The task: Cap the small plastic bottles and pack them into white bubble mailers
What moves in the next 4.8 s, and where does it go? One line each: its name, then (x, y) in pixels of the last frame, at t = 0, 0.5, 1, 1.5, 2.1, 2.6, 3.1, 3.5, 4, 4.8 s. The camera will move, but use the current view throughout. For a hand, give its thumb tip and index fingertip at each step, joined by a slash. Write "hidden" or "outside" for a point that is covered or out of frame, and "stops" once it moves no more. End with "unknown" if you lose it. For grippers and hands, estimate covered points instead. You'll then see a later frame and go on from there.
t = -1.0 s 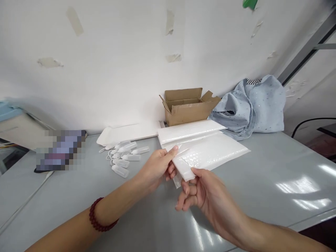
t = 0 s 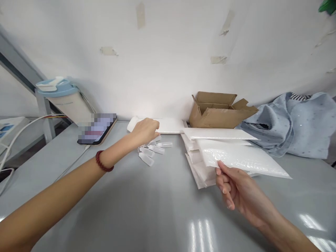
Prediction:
white bubble mailer: (242, 159) (236, 160) (236, 161) (234, 164) stops
white bubble mailer: (163, 126) (166, 126) (162, 124) (168, 119) (185, 223) (175, 231) (193, 212) (203, 225) (206, 216) (202, 215)
left hand: (159, 134)/(159, 132) (155, 130)/(157, 131) (158, 127)/(159, 133) (150, 127)/(151, 130) (149, 194)/(156, 181) (159, 193)/(163, 194) (163, 184)/(164, 179) (174, 204)/(175, 202) (170, 192)/(162, 200) (142, 165)/(148, 161)
right hand: (215, 163)/(219, 178) (215, 167)/(221, 189) (213, 169)/(214, 196) (216, 168)/(208, 199) (197, 203)/(184, 189) outside/(171, 200) (176, 248)/(166, 198) (189, 242)/(169, 192) (188, 226)/(175, 189) (189, 219)/(176, 194)

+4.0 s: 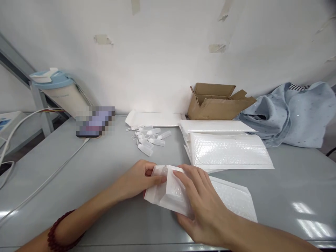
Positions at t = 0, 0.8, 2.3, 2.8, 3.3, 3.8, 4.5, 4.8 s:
small clear plastic bottle: (147, 144) (147, 144) (147, 144) (147, 144) (147, 144) (145, 143) (148, 180) hidden
left hand: (168, 179)/(161, 186) (141, 155)/(147, 151) unknown
right hand: (186, 209)/(173, 175) (187, 203)/(175, 180) (183, 202)/(174, 178) (184, 203)/(174, 178) (181, 203)/(173, 175) stops

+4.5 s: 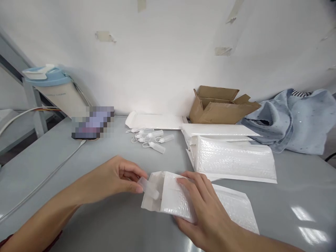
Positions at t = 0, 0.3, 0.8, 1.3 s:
left hand: (144, 187)/(149, 183) (159, 195)/(159, 208) (142, 154)/(148, 150) (141, 145)/(145, 149)

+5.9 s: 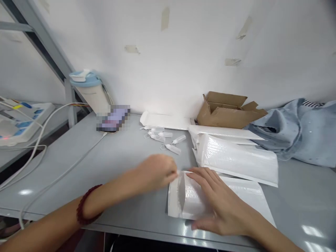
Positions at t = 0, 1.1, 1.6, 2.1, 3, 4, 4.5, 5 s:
white bubble mailer: (220, 199) (218, 197) (217, 195) (219, 198) (210, 198) (213, 200) (210, 198) (218, 199)
small clear plastic bottle: (173, 149) (180, 179) (180, 181) hidden hidden hidden hidden hidden
left hand: (177, 172)/(173, 177) (178, 181)/(184, 186) (178, 177)/(181, 181) (184, 200)/(179, 207) (171, 170)/(164, 180) (172, 184)/(172, 194) (163, 204)/(174, 194) (174, 187)/(175, 196)
right hand: (194, 225)/(187, 175) (198, 201)/(188, 171) (196, 201)/(186, 170) (195, 207)/(182, 174) (184, 217)/(173, 196) (181, 224)/(175, 188) (189, 203)/(185, 187) (250, 184)/(243, 166)

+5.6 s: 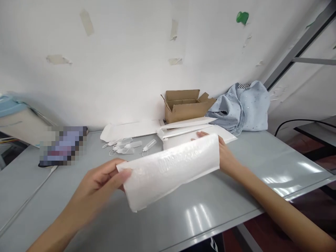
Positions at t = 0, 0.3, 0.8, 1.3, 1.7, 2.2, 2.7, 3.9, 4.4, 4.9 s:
white bubble mailer: (202, 138) (197, 162) (199, 156) stops
white bubble mailer: (186, 159) (185, 146) (200, 141) stops
white bubble mailer: (130, 130) (130, 130) (130, 130) (130, 130) (130, 130) (133, 129) (131, 128) (130, 187) (137, 193) (161, 199)
right hand: (202, 150)/(195, 146) (204, 153)/(204, 152) (206, 153)/(211, 152) (206, 154)/(207, 156) (206, 156)/(207, 160) (205, 156)/(208, 158) (209, 154)/(205, 156) (157, 195)/(157, 207) (155, 217)/(150, 193) (155, 217)/(142, 181)

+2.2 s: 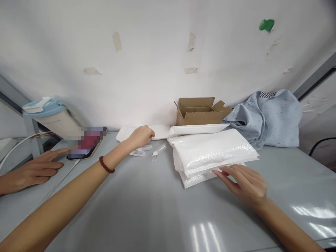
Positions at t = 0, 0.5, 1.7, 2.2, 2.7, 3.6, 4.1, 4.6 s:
white bubble mailer: (145, 133) (144, 132) (138, 190) (143, 198) (166, 209) (172, 203) (173, 201) (173, 199)
small clear plastic bottle: hidden hidden (125, 169) (125, 169) (125, 169) (127, 170) (117, 186) hidden
left hand: (154, 138)/(153, 139) (155, 137)/(155, 132) (136, 192)/(136, 191) (121, 173)/(119, 179) (142, 194)/(134, 196) (127, 169)/(132, 165) (128, 186)/(126, 189) (131, 158)/(133, 154)
right hand: (217, 169)/(220, 173) (222, 168)/(217, 170) (163, 203)/(162, 217) (159, 227)/(156, 200) (159, 226)/(150, 187) (164, 204)/(162, 179) (163, 204)/(161, 179) (163, 205)/(161, 182)

